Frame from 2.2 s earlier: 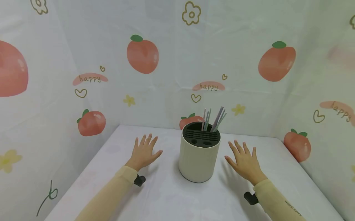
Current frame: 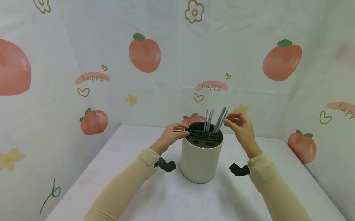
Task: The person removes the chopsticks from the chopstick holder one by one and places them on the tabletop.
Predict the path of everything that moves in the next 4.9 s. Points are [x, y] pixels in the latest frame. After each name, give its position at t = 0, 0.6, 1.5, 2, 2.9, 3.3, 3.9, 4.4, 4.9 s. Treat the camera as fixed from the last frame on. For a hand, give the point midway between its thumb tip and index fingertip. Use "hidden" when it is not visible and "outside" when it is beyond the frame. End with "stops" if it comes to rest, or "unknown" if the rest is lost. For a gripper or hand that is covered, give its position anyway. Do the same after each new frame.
pale green chopstick: [222, 123] [222, 124] [223, 119] [250, 88] [230, 177] [229, 179] stops
right hand: [225, 119] [225, 120] [230, 109] [270, 61] [227, 148] [225, 154] [225, 157] [224, 158] [229, 134]

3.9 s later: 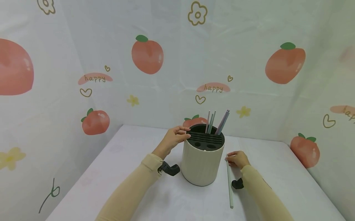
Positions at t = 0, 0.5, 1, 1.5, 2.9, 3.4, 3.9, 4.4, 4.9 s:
light blue chopstick: [224, 123] [224, 123] [224, 123] [224, 123] [245, 103] [247, 139] [239, 175] [237, 180] [235, 180]
right hand: [226, 159] [226, 160] [231, 137] [228, 122] [255, 92] [252, 122] [236, 157] [234, 164] [232, 166]

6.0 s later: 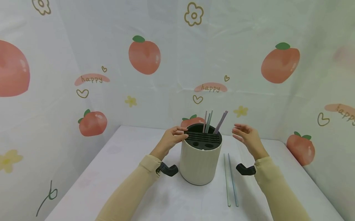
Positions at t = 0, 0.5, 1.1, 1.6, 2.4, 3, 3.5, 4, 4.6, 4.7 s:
purple chopstick: hidden hidden [221, 122] [225, 114] [250, 134] [241, 178] [240, 182] stops
right hand: [233, 128] [225, 122] [221, 123] [228, 110] [260, 119] [239, 161] [236, 165] [235, 166] [236, 153] [236, 145]

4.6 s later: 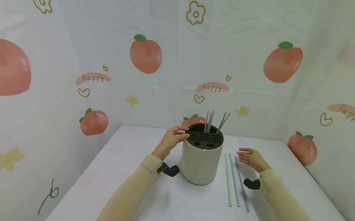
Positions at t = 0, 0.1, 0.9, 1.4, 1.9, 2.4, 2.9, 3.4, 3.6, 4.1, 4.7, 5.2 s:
pink chopstick: [224, 122] [224, 122] [224, 122] [223, 123] [229, 111] [261, 104] [253, 166] [248, 184] stops
right hand: [238, 153] [238, 145] [224, 124] [222, 126] [232, 106] [271, 90] [249, 147] [243, 167] [242, 168] [241, 168] [242, 167] [242, 136]

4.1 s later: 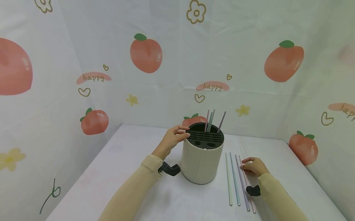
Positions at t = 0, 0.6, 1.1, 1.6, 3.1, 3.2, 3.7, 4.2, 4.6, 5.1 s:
purple chopstick: [221, 122] [221, 122] [221, 122] [221, 122] [257, 107] [260, 116] [261, 168] [254, 183] [252, 183] [252, 184]
right hand: [242, 168] [242, 166] [243, 135] [224, 124] [265, 97] [268, 104] [257, 152] [249, 167] [247, 169] [246, 170]

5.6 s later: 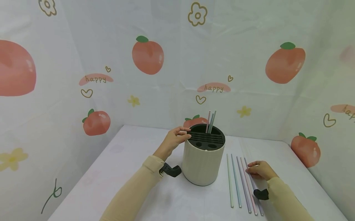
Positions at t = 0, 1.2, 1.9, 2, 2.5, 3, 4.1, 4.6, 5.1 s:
pale green chopstick: [213, 122] [213, 122] [217, 116] [222, 111] [253, 102] [261, 151] [259, 188] stops
right hand: [248, 171] [212, 123] [217, 114] [224, 106] [261, 87] [261, 137] [254, 172] [253, 172] [253, 165]

